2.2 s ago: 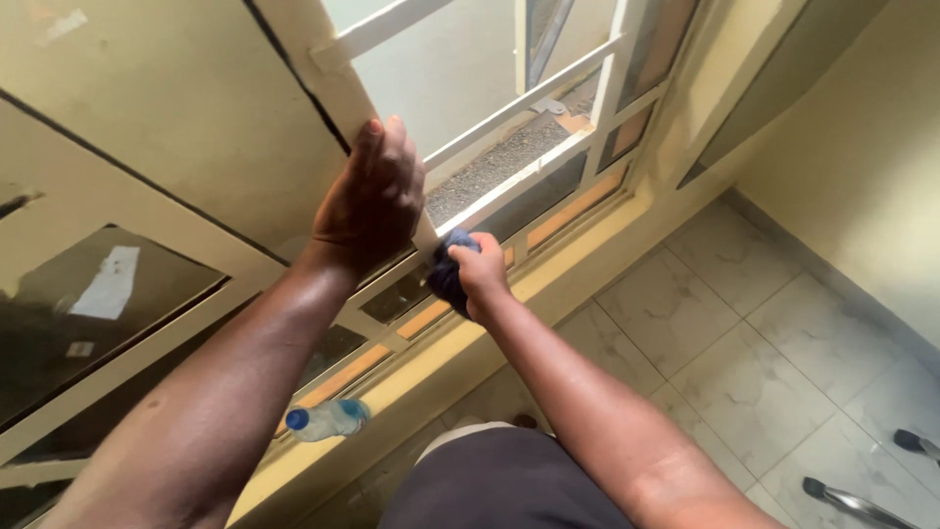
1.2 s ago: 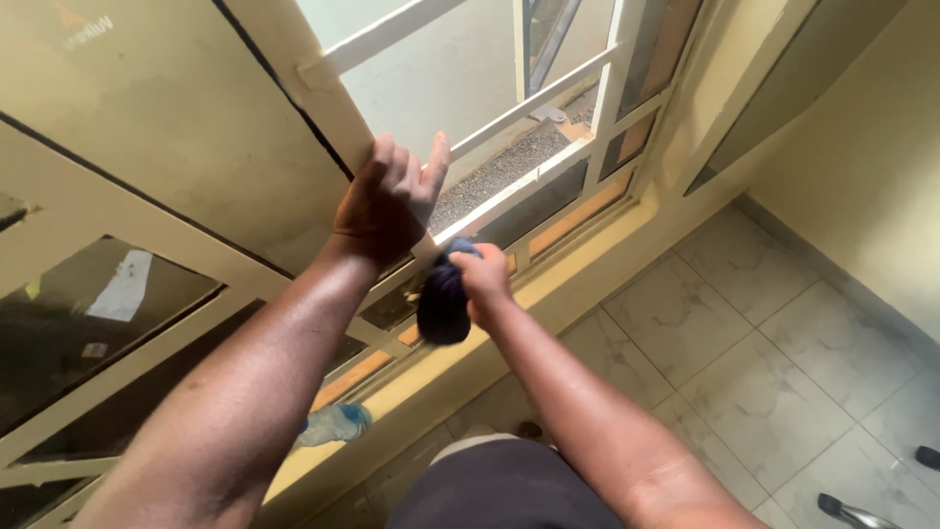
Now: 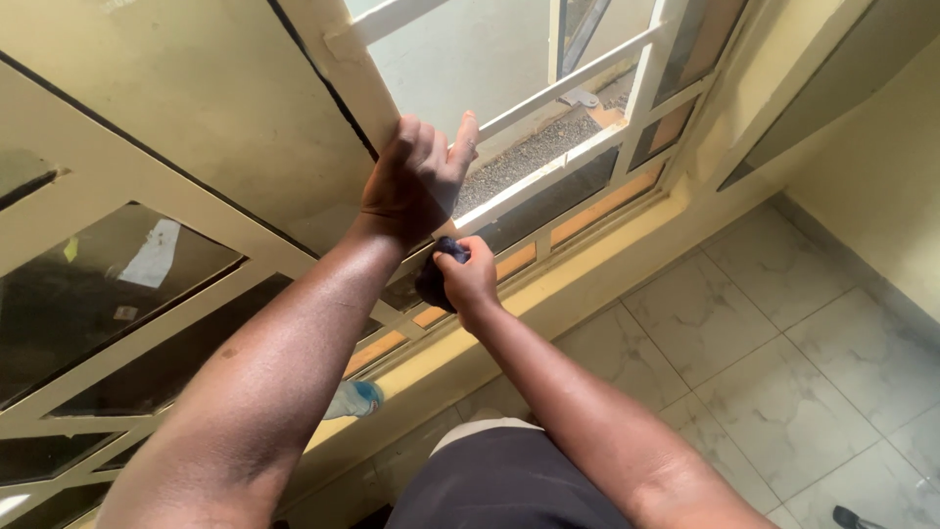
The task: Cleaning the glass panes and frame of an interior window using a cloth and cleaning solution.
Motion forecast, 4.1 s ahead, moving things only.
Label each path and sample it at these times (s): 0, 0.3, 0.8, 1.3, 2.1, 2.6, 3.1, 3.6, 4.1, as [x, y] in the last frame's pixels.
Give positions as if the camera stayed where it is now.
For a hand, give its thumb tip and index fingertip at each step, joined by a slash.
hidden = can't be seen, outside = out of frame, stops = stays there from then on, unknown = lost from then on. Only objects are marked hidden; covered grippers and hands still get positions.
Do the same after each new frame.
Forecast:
dark blue cloth: [435, 275] [437, 276] [438, 275] [462, 291] [452, 282] [447, 289] stops
left hand: [467, 154]/[464, 116] [465, 153]/[463, 116] [466, 151]/[462, 117] [466, 152]/[462, 116] [453, 150]/[464, 114] [455, 148]/[469, 114] [451, 152]/[462, 117] [439, 154]/[450, 115] [450, 151]/[460, 114]
right hand: [437, 254]/[449, 250] [439, 252]/[450, 250] [438, 255]/[447, 251] [466, 248]/[472, 244] [455, 256]/[464, 256] [457, 253]/[464, 256] [460, 257]/[462, 252] [457, 258]/[461, 258] [453, 261]/[458, 259]

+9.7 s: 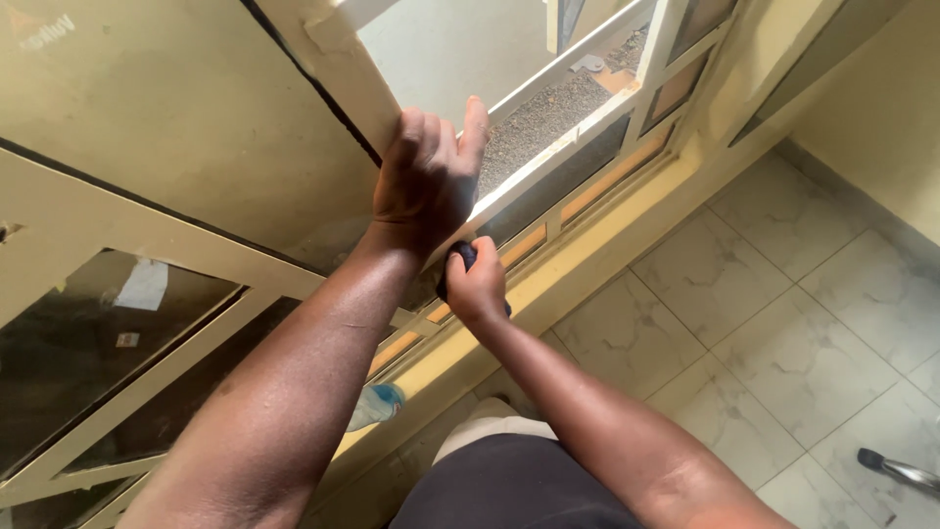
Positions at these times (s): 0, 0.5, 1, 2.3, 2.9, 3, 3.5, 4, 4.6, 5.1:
dark blue cloth: [452, 270] [459, 290] [463, 280] [478, 283] [523, 293] [513, 291] [513, 286] [513, 290] [474, 271] [457, 268]
right hand: [455, 251]/[468, 251] [470, 237]/[482, 238] [473, 230]/[481, 233] [488, 260]/[478, 245] [525, 251]/[511, 237] [520, 254]/[507, 247] [519, 269]/[504, 248] [510, 252]/[503, 237] [477, 243]/[488, 238] [461, 242]/[475, 237]

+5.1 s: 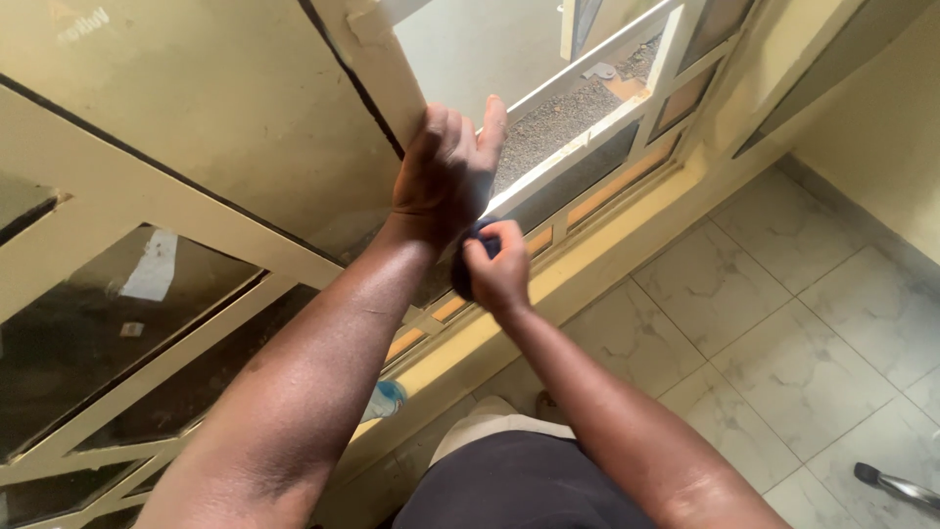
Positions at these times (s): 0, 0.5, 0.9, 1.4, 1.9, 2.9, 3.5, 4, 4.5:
dark blue cloth: [466, 264] [457, 279] [454, 281] [468, 290] [472, 273] [470, 257] [464, 258] [467, 257] [479, 264]
right hand: [470, 239]/[484, 234] [456, 251]/[467, 246] [455, 251]/[467, 247] [472, 234]/[483, 232] [475, 229]/[489, 226] [470, 267]/[473, 254] [461, 265]/[467, 254] [462, 265]/[469, 253] [486, 221]/[497, 216]

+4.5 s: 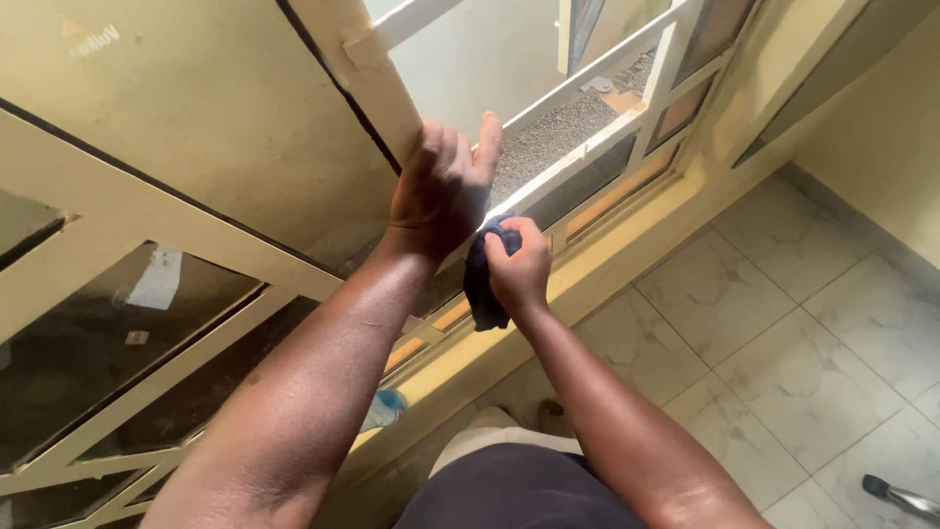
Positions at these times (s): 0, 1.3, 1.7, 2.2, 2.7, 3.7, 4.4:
dark blue cloth: [483, 276] [482, 261] [477, 270] [462, 289] [471, 294] [485, 275] [479, 298]
right hand: [490, 234]/[501, 229] [495, 224]/[507, 222] [496, 233]/[503, 229] [474, 259]/[475, 254] [483, 252]/[485, 247] [503, 229]/[512, 224] [489, 275]/[497, 260]

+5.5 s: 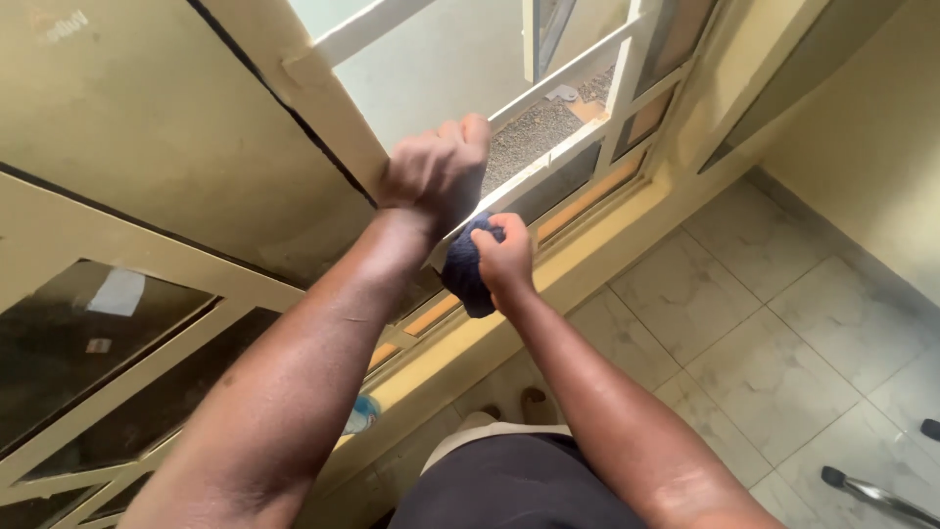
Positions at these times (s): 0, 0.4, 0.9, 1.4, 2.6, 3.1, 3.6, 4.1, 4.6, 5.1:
dark blue cloth: [466, 267] [479, 260] [469, 256] [461, 268] [461, 258] [456, 271] [447, 289] [458, 293] [454, 298] [431, 304]
left hand: [459, 144]/[458, 146] [465, 140]/[464, 142] [469, 140]/[464, 133] [462, 142]/[462, 137] [467, 140]/[465, 134] [465, 140]/[465, 126] [471, 141]/[472, 128] [473, 143]/[476, 128] [471, 139]/[473, 131] [470, 135]/[470, 116]
right hand: [477, 231]/[486, 222] [489, 222]/[496, 215] [476, 223]/[486, 217] [464, 231]/[475, 224] [464, 230]/[476, 223] [467, 246]/[473, 231] [457, 257]/[456, 247] [465, 250]/[470, 239] [459, 250]/[464, 241] [437, 260]/[449, 251]

